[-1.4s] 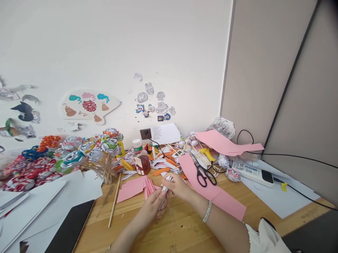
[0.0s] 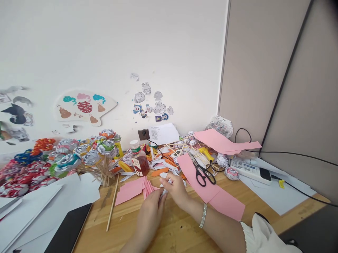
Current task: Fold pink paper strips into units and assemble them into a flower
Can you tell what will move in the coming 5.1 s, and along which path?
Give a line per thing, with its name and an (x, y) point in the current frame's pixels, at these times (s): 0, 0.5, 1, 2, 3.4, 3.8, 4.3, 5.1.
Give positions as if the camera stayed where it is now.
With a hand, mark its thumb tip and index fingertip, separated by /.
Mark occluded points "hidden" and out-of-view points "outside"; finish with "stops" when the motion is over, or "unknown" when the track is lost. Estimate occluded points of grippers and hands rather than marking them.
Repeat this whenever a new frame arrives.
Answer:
bundle of folded white and pink paper strips: (165, 190) (153, 183) (140, 178) (142, 179) (143, 179) (141, 179) (138, 174) (156, 147)
left hand: (166, 195)/(167, 197) (154, 186)/(153, 195) (144, 180)/(143, 189) (143, 182)/(144, 189) (143, 182)/(145, 190) (143, 181)/(144, 190) (141, 176)/(142, 185) (157, 151)/(156, 162)
right hand: (161, 179)/(167, 187) (164, 175)/(162, 179) (165, 173)/(159, 174) (162, 163)/(161, 164) (159, 166)/(156, 166) (160, 159)/(158, 161) (167, 141)/(165, 142) (157, 145)/(158, 145)

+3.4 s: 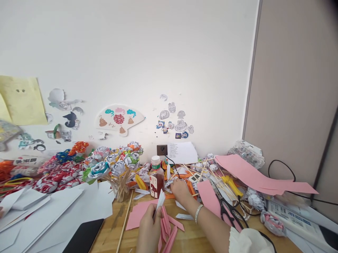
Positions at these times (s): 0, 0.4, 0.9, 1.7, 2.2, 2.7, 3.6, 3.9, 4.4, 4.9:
bundle of folded white and pink paper strips: (161, 201) (159, 201) (158, 195) (188, 169) (189, 168) (181, 163) (190, 167) (182, 162) (199, 178) (194, 187)
left hand: (161, 205)/(161, 216) (161, 204)/(161, 216) (163, 198)/(161, 210) (189, 174)/(186, 187) (190, 171)/(190, 179) (181, 168)/(181, 177) (189, 172)/(190, 183) (182, 167)/(181, 179) (193, 181)/(188, 196) (192, 195)/(199, 207)
right hand: (175, 187)/(172, 187) (179, 180)/(176, 181) (194, 162)/(190, 162) (191, 168)/(189, 167) (195, 163)/(194, 165) (186, 171)/(186, 177) (188, 174)/(187, 177) (187, 176)/(188, 182) (194, 180)/(191, 175) (199, 178)/(193, 177)

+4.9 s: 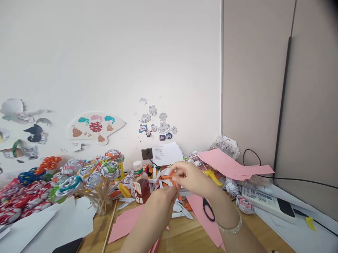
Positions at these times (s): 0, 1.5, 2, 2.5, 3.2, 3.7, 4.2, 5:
bundle of folded white and pink paper strips: (172, 187) (163, 177) (182, 198) (166, 187) (157, 172) (176, 198) (170, 187) (160, 172)
left hand: (170, 196)/(176, 206) (159, 182)/(157, 197) (173, 199)/(166, 216) (166, 187)/(167, 200) (154, 177)/(150, 194) (166, 199)/(157, 218) unknown
right hand: (174, 178)/(169, 178) (158, 192)/(162, 183) (173, 190)/(173, 190) (168, 183)/(163, 178) (157, 185)/(166, 183) (166, 190)/(165, 185) (162, 188)/(157, 185) (164, 185)/(162, 189)

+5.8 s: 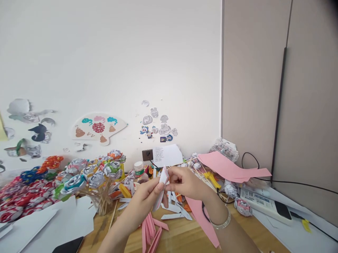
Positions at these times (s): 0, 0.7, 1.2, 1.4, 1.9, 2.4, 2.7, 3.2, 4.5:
bundle of folded white and pink paper strips: (162, 184) (144, 175) (149, 174) (148, 172) (150, 176) (167, 191) (167, 192) (167, 194) (167, 181)
black-handled scissors: (208, 207) (204, 199) (203, 197) (202, 191) (186, 187) (178, 191) (177, 190) (178, 192) (192, 186)
left hand: (166, 182)/(168, 198) (150, 171)/(148, 171) (154, 172)/(152, 171) (153, 171)/(150, 170) (154, 171)/(153, 175) (173, 181)/(170, 187) (172, 182)/(170, 187) (174, 181)/(172, 190) (175, 183)/(174, 185)

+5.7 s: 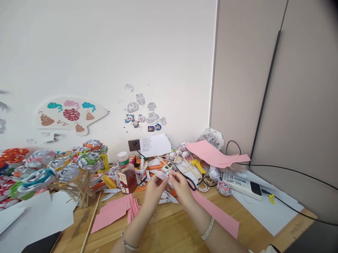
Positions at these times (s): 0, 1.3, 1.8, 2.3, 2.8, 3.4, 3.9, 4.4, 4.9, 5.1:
bundle of folded white and pink paper strips: (164, 177) (160, 181) (161, 180) (163, 182) (164, 185) (166, 188) stops
left hand: (169, 178)/(166, 179) (161, 188)/(157, 166) (160, 183)/(158, 170) (158, 184)/(161, 184) (160, 186)/(163, 188) (160, 186)/(162, 190) (162, 187)/(163, 190) (161, 189)/(161, 191) (160, 200)/(159, 194) (159, 190)/(157, 193)
right hand: (169, 177)/(168, 176) (166, 183)/(162, 179) (167, 183)/(163, 181) (167, 185)/(164, 181) (168, 188)/(163, 178) (169, 186)/(165, 185) (171, 186)/(170, 190) (171, 188)/(169, 190) (169, 189)/(167, 186) (170, 189)/(166, 187)

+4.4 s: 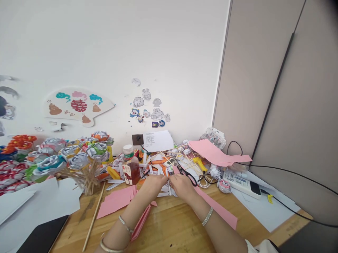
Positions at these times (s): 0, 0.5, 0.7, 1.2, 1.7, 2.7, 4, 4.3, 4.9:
bundle of folded white and pink paper strips: (168, 183) (166, 182) (166, 182) (166, 182) (166, 181) (167, 177) (170, 175) stops
left hand: (163, 182)/(164, 184) (162, 192)/(161, 186) (161, 183)/(159, 185) (160, 182)/(156, 186) (159, 181)/(155, 182) (169, 176)/(166, 175) (170, 176)/(170, 172) stops
right hand: (173, 181)/(171, 184) (171, 183)/(168, 180) (171, 183)/(168, 181) (171, 184)/(175, 184) (171, 184)/(174, 182) (170, 179)/(172, 169) (176, 175)/(172, 171) stops

